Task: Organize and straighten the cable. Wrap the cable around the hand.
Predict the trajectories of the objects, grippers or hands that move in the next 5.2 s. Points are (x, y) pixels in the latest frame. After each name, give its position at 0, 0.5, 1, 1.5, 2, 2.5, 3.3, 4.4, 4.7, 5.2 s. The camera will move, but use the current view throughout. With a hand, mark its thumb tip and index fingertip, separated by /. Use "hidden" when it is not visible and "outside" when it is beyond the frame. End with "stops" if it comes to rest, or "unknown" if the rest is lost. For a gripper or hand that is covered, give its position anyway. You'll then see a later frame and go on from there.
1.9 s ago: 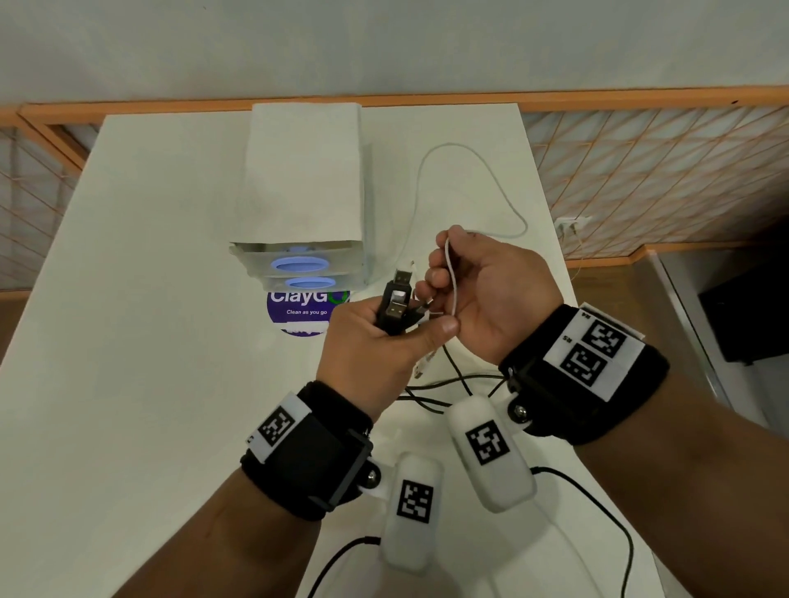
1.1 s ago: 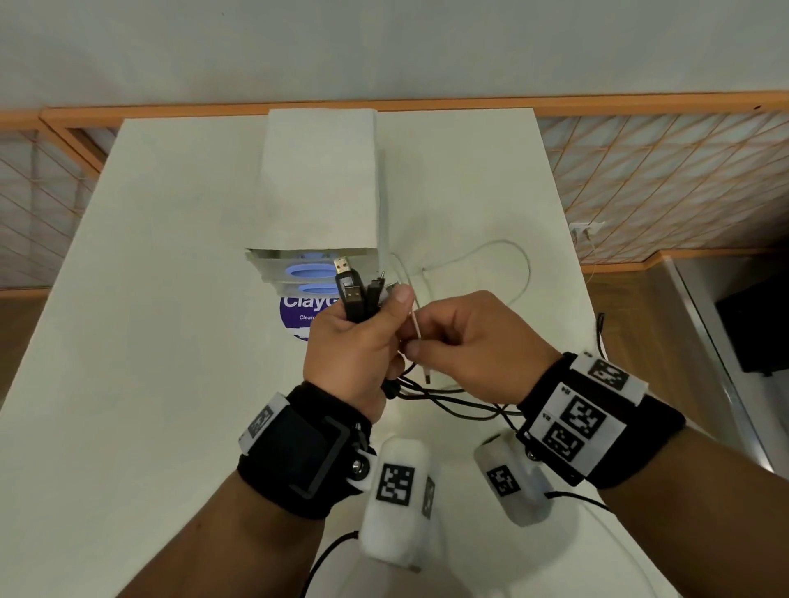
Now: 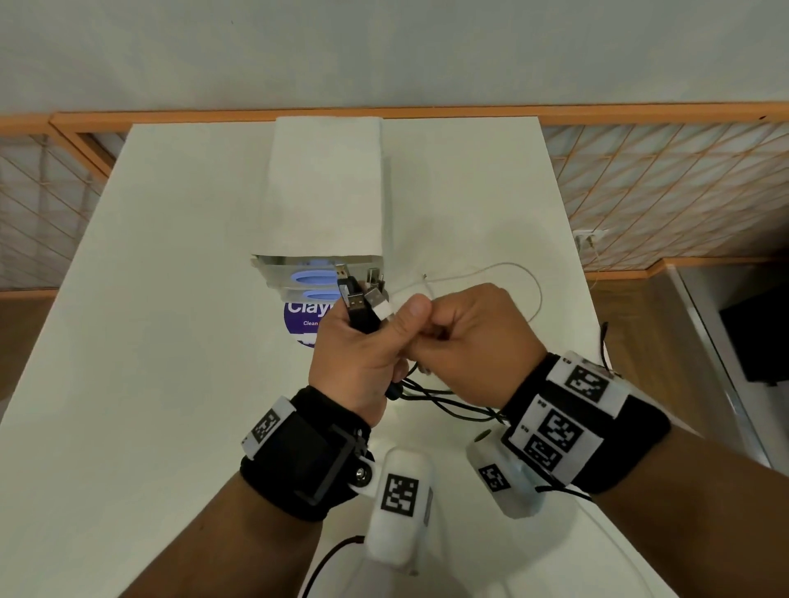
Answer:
bundle of black and white USB cables: (401, 388) (374, 364) (404, 403) (416, 426) (485, 429) (468, 399) (405, 371) (386, 345) (417, 334) (431, 332)
left hand: (424, 302)/(401, 321) (307, 262)/(339, 302) (367, 294)/(334, 343) (413, 337)/(367, 365) (490, 326)/(436, 354) (415, 280)/(381, 334) (336, 255)/(307, 320) (271, 216)/(266, 294) (321, 187)/(310, 273) (300, 176)/(293, 264)
right hand: (399, 332)/(406, 355) (421, 338)/(448, 361) (488, 315)/(488, 302) (461, 342)/(464, 305) (590, 361)/(609, 364) (485, 362)/(473, 293) (409, 387)/(434, 368) (425, 363)/(459, 400) (458, 346)/(497, 393) (507, 350)/(522, 386)

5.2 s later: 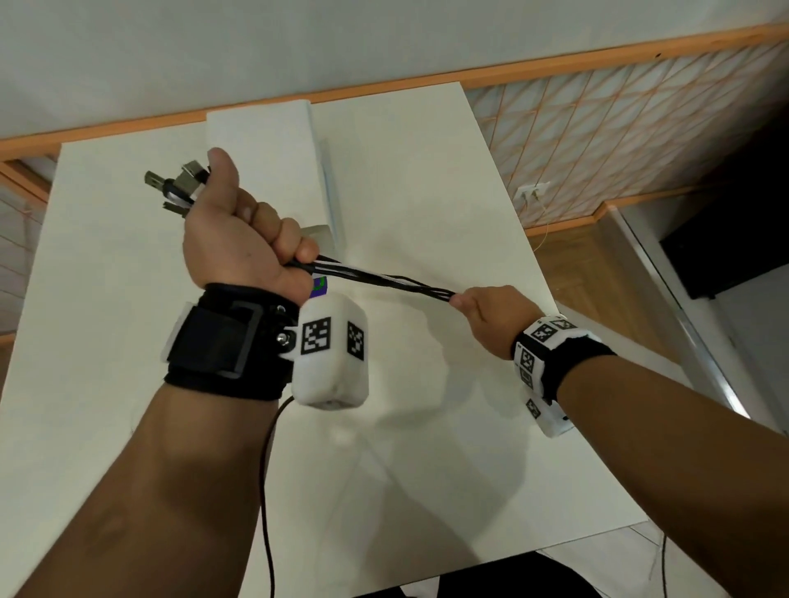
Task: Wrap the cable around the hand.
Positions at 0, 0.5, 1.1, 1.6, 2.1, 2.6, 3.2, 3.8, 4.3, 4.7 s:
bundle of black and white USB cables: (376, 279) (403, 298) (401, 287) (387, 290) (363, 294) (407, 314) (400, 277) (400, 264) (400, 288) (408, 310)
left hand: (227, 150)/(235, 227) (278, 170)/(278, 242) (273, 154)/(274, 231) (353, 177)/(356, 234) (367, 265)/(312, 231) (412, 313)/(400, 291) (435, 300)/(456, 260) (410, 273)/(427, 215) (444, 361)/(415, 245) (419, 334)/(407, 328)
right hand: (453, 290)/(473, 320) (456, 317)/(492, 317) (461, 299)/(479, 330) (398, 281)/(390, 291) (388, 286)/(410, 319) (407, 304)/(420, 322) (399, 252)/(401, 268) (395, 333)/(413, 351) (409, 329)/(443, 355) (413, 280)/(424, 295)

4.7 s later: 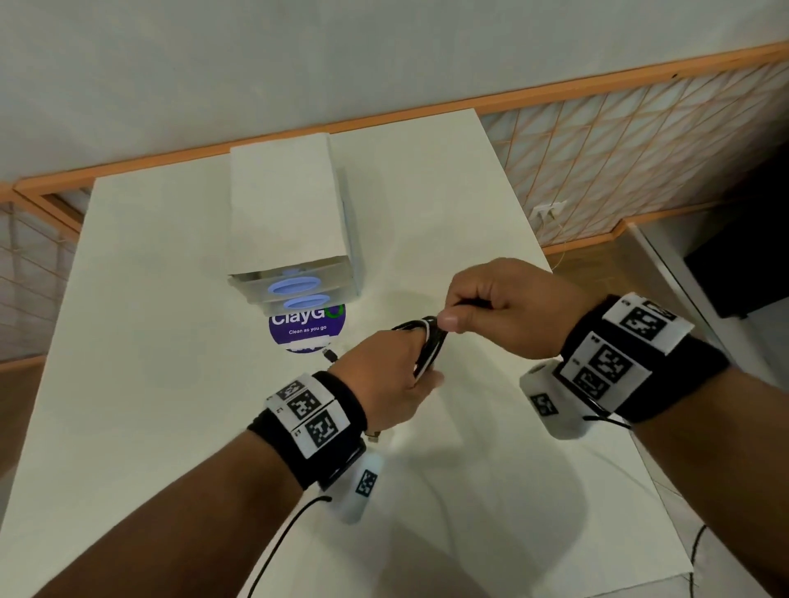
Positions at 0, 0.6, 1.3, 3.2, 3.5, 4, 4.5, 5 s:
bundle of black and white USB cables: (430, 343) (415, 291) (374, 287) (350, 274) (402, 313) (410, 335) (416, 362) (431, 345)
left hand: (442, 367)/(429, 361) (474, 324)/(490, 227) (413, 303)/(393, 216) (399, 322)/(402, 218) (443, 323)/(428, 246) (476, 406)/(412, 290) (449, 379)/(438, 357) (467, 353)/(438, 388)
right hand: (435, 314)/(447, 328) (425, 309)/(417, 310) (399, 363)/(396, 372) (385, 333)/(393, 341) (419, 390)/(423, 417) (422, 394)/(434, 409) (447, 365)/(462, 376) (410, 275)/(468, 312)

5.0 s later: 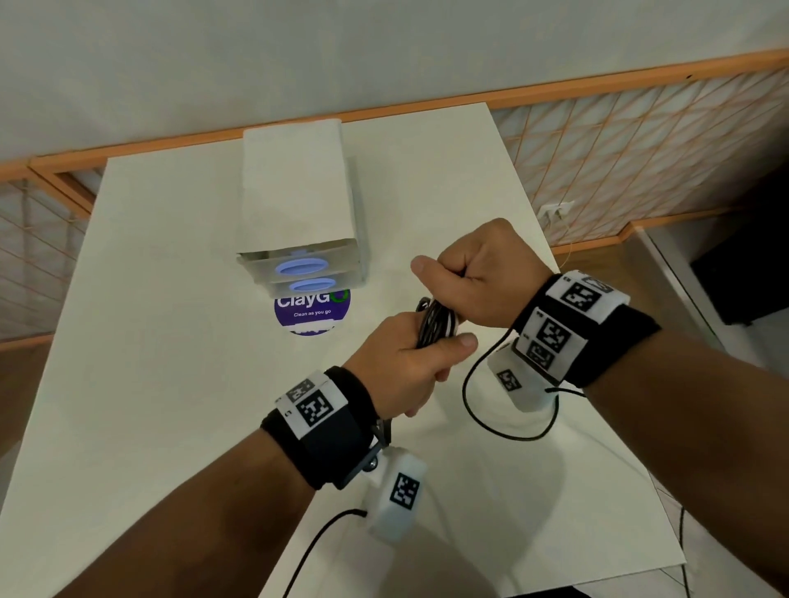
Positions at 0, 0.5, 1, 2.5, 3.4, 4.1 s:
bundle of black and white USB cables: (435, 324) (401, 293) (386, 289) (384, 283) (379, 272) (376, 257)
left hand: (470, 334)/(440, 367) (426, 337)/(449, 337) (399, 309)/(441, 274) (406, 320)/(434, 285) (410, 305)/(438, 274) (406, 280)/(442, 237)
right hand: (418, 256)/(473, 293) (434, 229)/(449, 291) (427, 257)/(423, 286) (450, 272)/(475, 193) (449, 277)/(466, 304) (497, 278)/(503, 299)

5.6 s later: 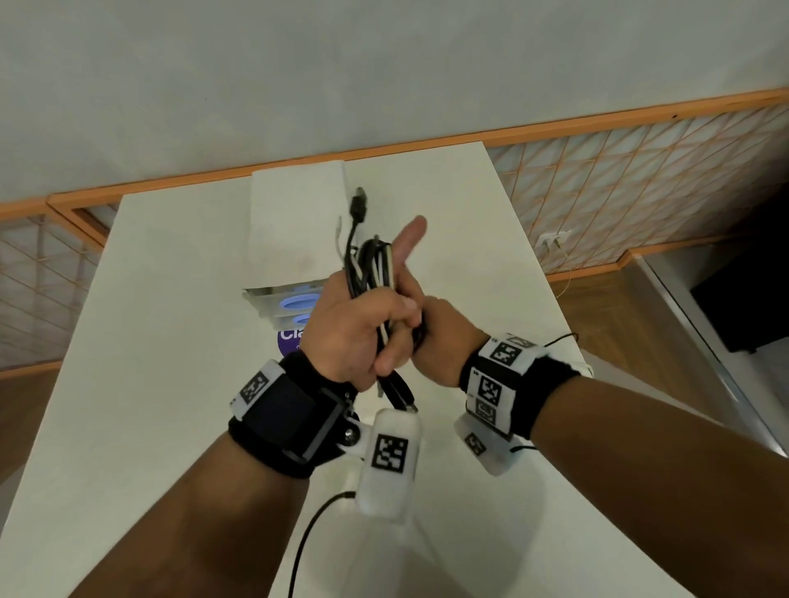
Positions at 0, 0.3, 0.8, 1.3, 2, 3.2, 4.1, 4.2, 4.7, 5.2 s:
bundle of black and white USB cables: (374, 274) (365, 267) (397, 328) (402, 333) (395, 277) (408, 323) (405, 333) (407, 334) (386, 296) (372, 299)
left hand: (423, 312)/(450, 261) (400, 286)/(396, 302) (438, 373)/(433, 367) (430, 365)/(441, 365) (428, 306)/(465, 239) (433, 354)/(440, 302) (427, 379)/(439, 381) (428, 381)/(442, 383) (412, 329)/(426, 252) (406, 305)/(399, 261)
right hand: (397, 328)/(397, 339) (394, 361)/(397, 374) (410, 332)/(426, 349) (424, 284)/(435, 303) (405, 325)/(404, 328) (436, 343)/(434, 346) (421, 277)/(419, 276) (416, 284)/(413, 284) (432, 337)/(416, 355) (416, 389)/(423, 396)

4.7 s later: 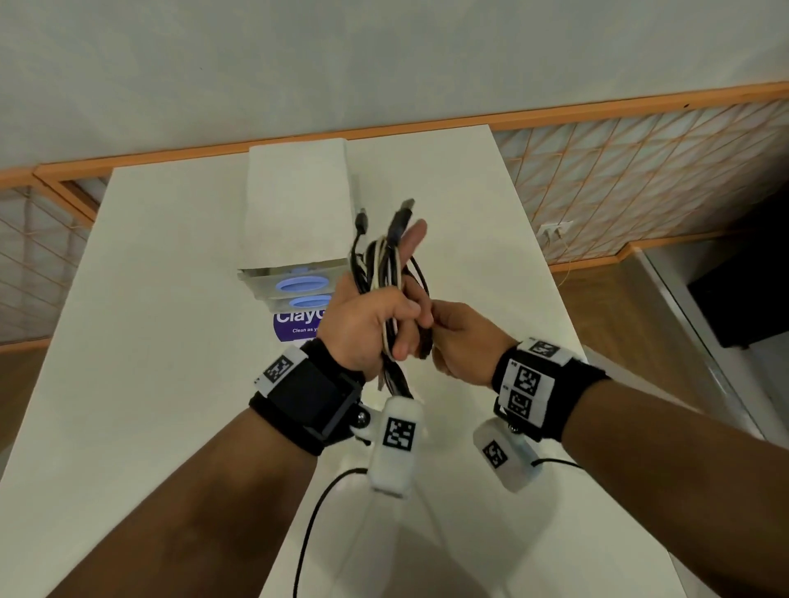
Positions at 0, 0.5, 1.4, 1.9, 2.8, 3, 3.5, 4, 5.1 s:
bundle of black and white USB cables: (387, 281) (372, 284) (394, 301) (412, 313) (398, 296) (407, 304) (406, 310) (415, 311) (398, 321)
left hand: (414, 315)/(430, 236) (408, 291)/(402, 245) (426, 330)/(428, 332) (450, 347)/(435, 347) (424, 312)/(452, 276) (442, 334)/(453, 325) (431, 342)/(440, 337) (423, 299)/(414, 293) (338, 310)/(343, 295)
right hand: (432, 324)/(416, 342) (415, 377)/(422, 384) (397, 290)/(420, 273) (404, 249)/(433, 280) (482, 216)/(363, 281) (405, 231)/(390, 279) (381, 254)/(402, 322) (397, 252)/(420, 282) (380, 262)/(411, 293)

